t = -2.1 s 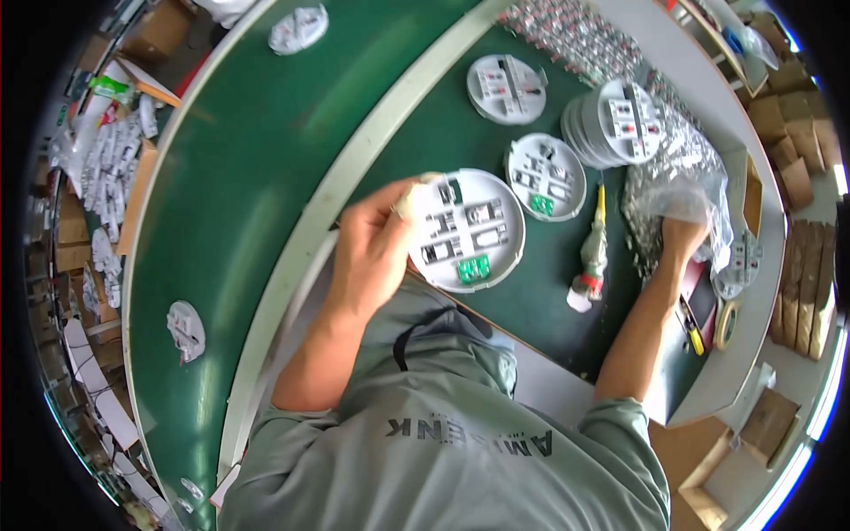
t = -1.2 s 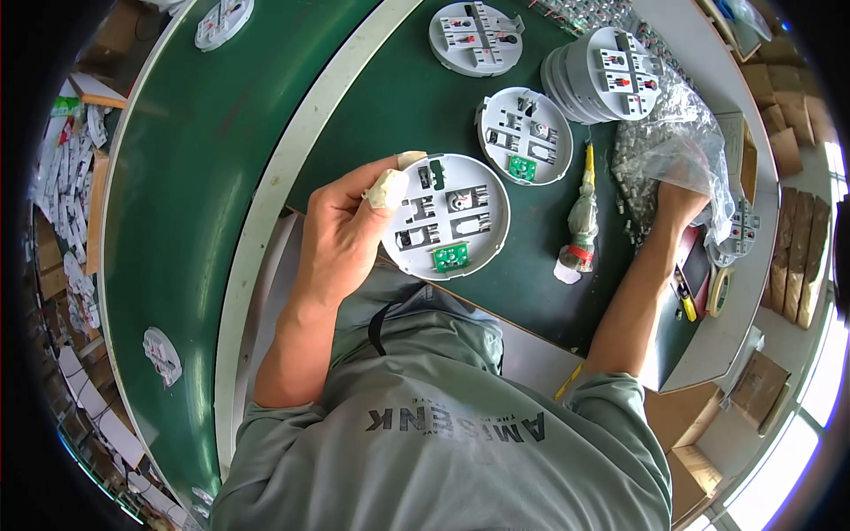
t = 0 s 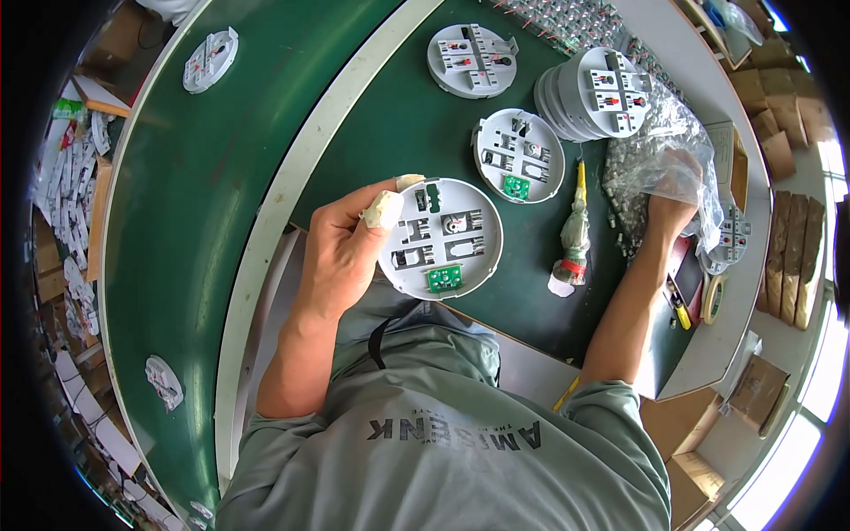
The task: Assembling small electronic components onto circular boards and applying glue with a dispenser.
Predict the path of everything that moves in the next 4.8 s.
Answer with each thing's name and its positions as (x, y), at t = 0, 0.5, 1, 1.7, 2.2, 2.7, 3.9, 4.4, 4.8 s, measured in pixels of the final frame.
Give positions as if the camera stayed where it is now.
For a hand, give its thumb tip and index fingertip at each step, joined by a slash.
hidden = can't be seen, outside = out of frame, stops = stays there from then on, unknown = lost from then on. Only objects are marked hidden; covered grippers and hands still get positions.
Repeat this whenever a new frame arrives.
round white plastic board: (440, 238) (437, 237) (438, 240) (442, 237) (278, 16) (229, 97) stops
round white plastic board: (210, 60) (210, 60) (210, 60) (210, 60) (210, 60) hidden (417, 204) (412, 210) (419, 212)
left hand: (392, 202)/(415, 182) (394, 193)/(419, 178) (391, 194)/(417, 184) (388, 196)/(413, 182) (300, 70)/(280, 43) (200, 78)/(202, 53) (366, 189)/(358, 158) (416, 260)/(396, 163) (417, 269)/(397, 174)
right hand: (669, 165)/(672, 150) (673, 167)/(679, 149) (671, 171)/(678, 149) (672, 170)/(678, 151) (669, 172)/(677, 157) (657, 168)/(665, 152) (660, 173)/(669, 161) (476, 235)/(481, 216) (434, 247)/(433, 227)

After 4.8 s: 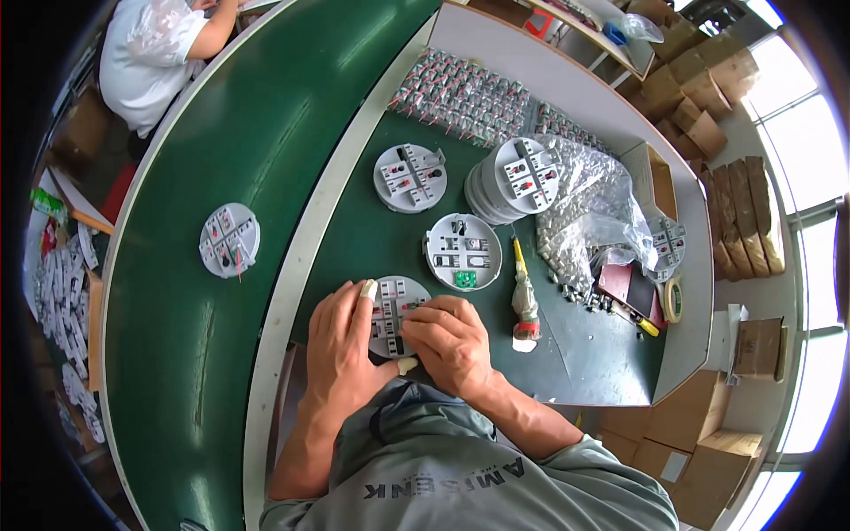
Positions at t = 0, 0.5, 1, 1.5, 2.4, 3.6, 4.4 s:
round white plastic board: (394, 316) (394, 319) (397, 328) (395, 317) (413, 296) (420, 299) (413, 311)
small motor with wires: hidden hidden (527, 93) (555, 117) (392, 334) (390, 340) (406, 311)
left hand: (400, 358)/(369, 287) (415, 361)/(371, 288) (420, 362)/(370, 297) (419, 358)/(368, 283) (399, 340)/(366, 267) (409, 344)/(388, 269) (415, 358)/(392, 267)
right hand: (410, 338)/(406, 323) (546, 115)/(537, 101) (541, 104)/(528, 88) (559, 136)/(563, 122) (417, 334)/(408, 322) (423, 338)/(410, 328) (528, 324)/(542, 295)

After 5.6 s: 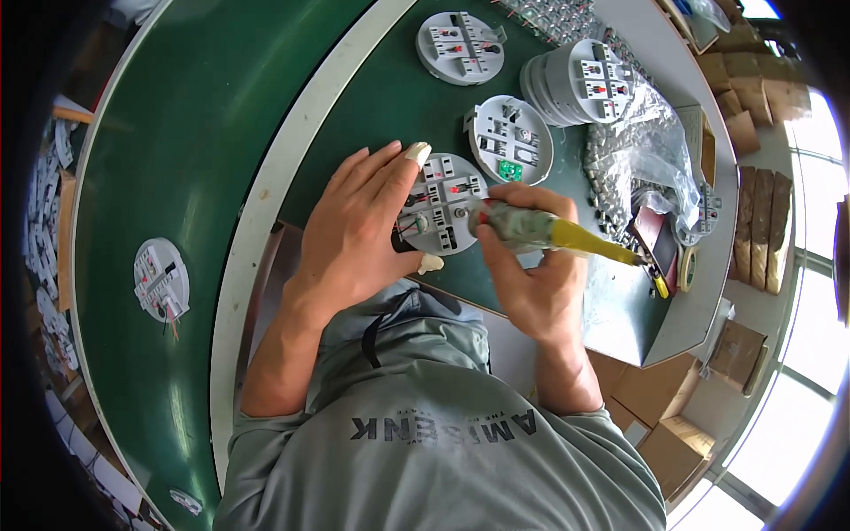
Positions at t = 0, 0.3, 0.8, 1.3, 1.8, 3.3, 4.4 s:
round white plastic board: (438, 203) (444, 198) (442, 187) (456, 190) (449, 187) (451, 200) (446, 204)
glue dispenser with yellow tail: (529, 228) (487, 234) (505, 181) (583, 217) (571, 211) stops
left hand: (421, 252)/(425, 147) (416, 245)/(426, 147) (422, 230)/(430, 137) (433, 237)/(432, 138) (434, 238)/(436, 142) (458, 248)/(426, 172) (455, 253)/(420, 183)
right hand: (486, 227)/(511, 195) (455, 225)/(470, 195) (472, 198)/(481, 173) (534, 225)/(551, 214) (474, 206)/(471, 189) (631, 154)/(633, 148) (643, 158)/(650, 155)

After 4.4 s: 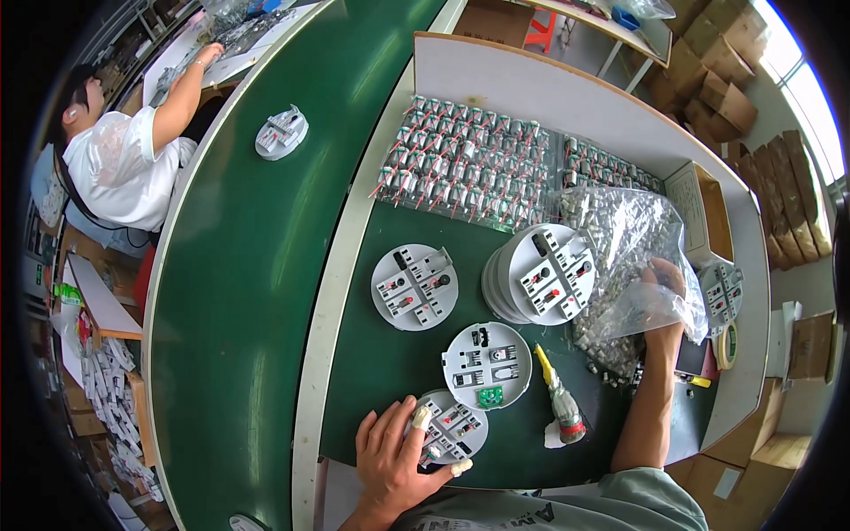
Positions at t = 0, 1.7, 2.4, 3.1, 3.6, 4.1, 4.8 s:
round white plastic board: (449, 427) (492, 396) (459, 396) (459, 437) (222, 333) (220, 367) (220, 367)
round white plastic board: (282, 134) (282, 134) (282, 134) (282, 134) (282, 134) (240, 212) (306, 330)
left hand: (467, 461)/(419, 420) (503, 406)/(500, 406) (487, 431)/(482, 402) (451, 468)/(443, 442) (254, 366)/(214, 350) (232, 206)/(225, 183) (268, 314)/(261, 301)
right hand: (644, 274)/(651, 263) (683, 227)/(687, 223) (644, 247)/(643, 232) (642, 251)/(639, 235) (640, 258)/(638, 241) (643, 270)/(644, 250) (640, 258)/(638, 244)

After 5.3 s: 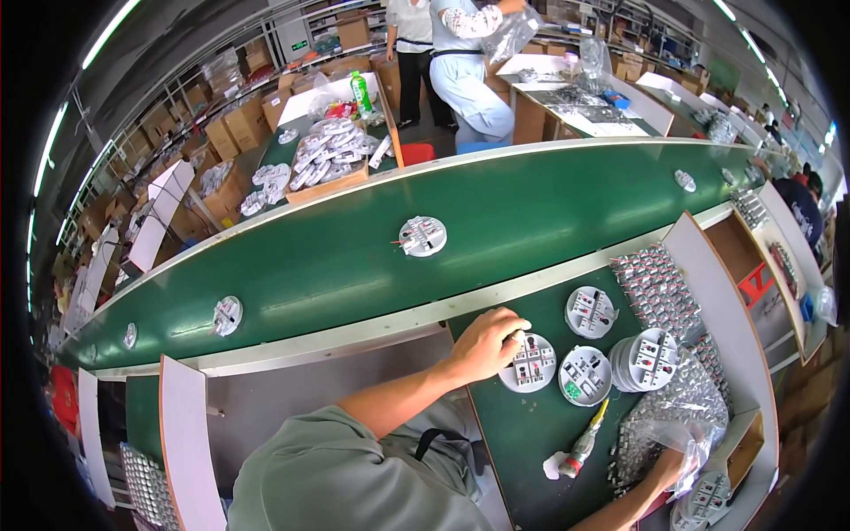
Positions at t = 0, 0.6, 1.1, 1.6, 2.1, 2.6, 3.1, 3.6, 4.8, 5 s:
left hand: (521, 335)/(525, 323) (500, 345)/(505, 328) (381, 409)/(375, 398) (377, 412)/(357, 411) (426, 375)/(414, 373) (460, 398)/(459, 376) (467, 408)/(474, 382) (478, 420)/(489, 398) (495, 386)/(499, 377) (487, 379)/(490, 374)
right hand: (684, 434)/(690, 427) (685, 429)/(694, 420) (685, 433)/(697, 433) (666, 428)/(671, 425) (663, 450)/(668, 442) (682, 438)/(689, 429) (681, 442)/(686, 433) (676, 411)/(680, 408) unknown

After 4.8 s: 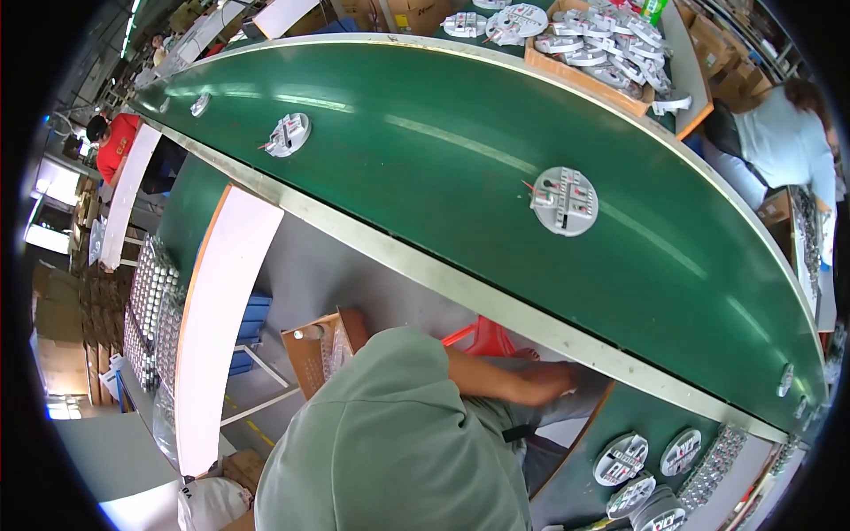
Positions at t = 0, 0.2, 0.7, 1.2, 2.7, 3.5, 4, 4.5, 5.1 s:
round white plastic board: (620, 459) (620, 459) (620, 459) (620, 459) (632, 462) (635, 463) (634, 464) (637, 463) (633, 471)
small motor with wires: hidden hidden hidden hidden (716, 501) (682, 517) (611, 443) (617, 446) (615, 459)
left hand: (559, 398)/(568, 391) (560, 390)/(565, 387) (562, 399)/(574, 392) (515, 460)/(530, 451) (583, 465)/(648, 437) (578, 469)/(656, 432) (586, 449)/(650, 438) (586, 453)/(653, 440) (580, 467)/(654, 442)

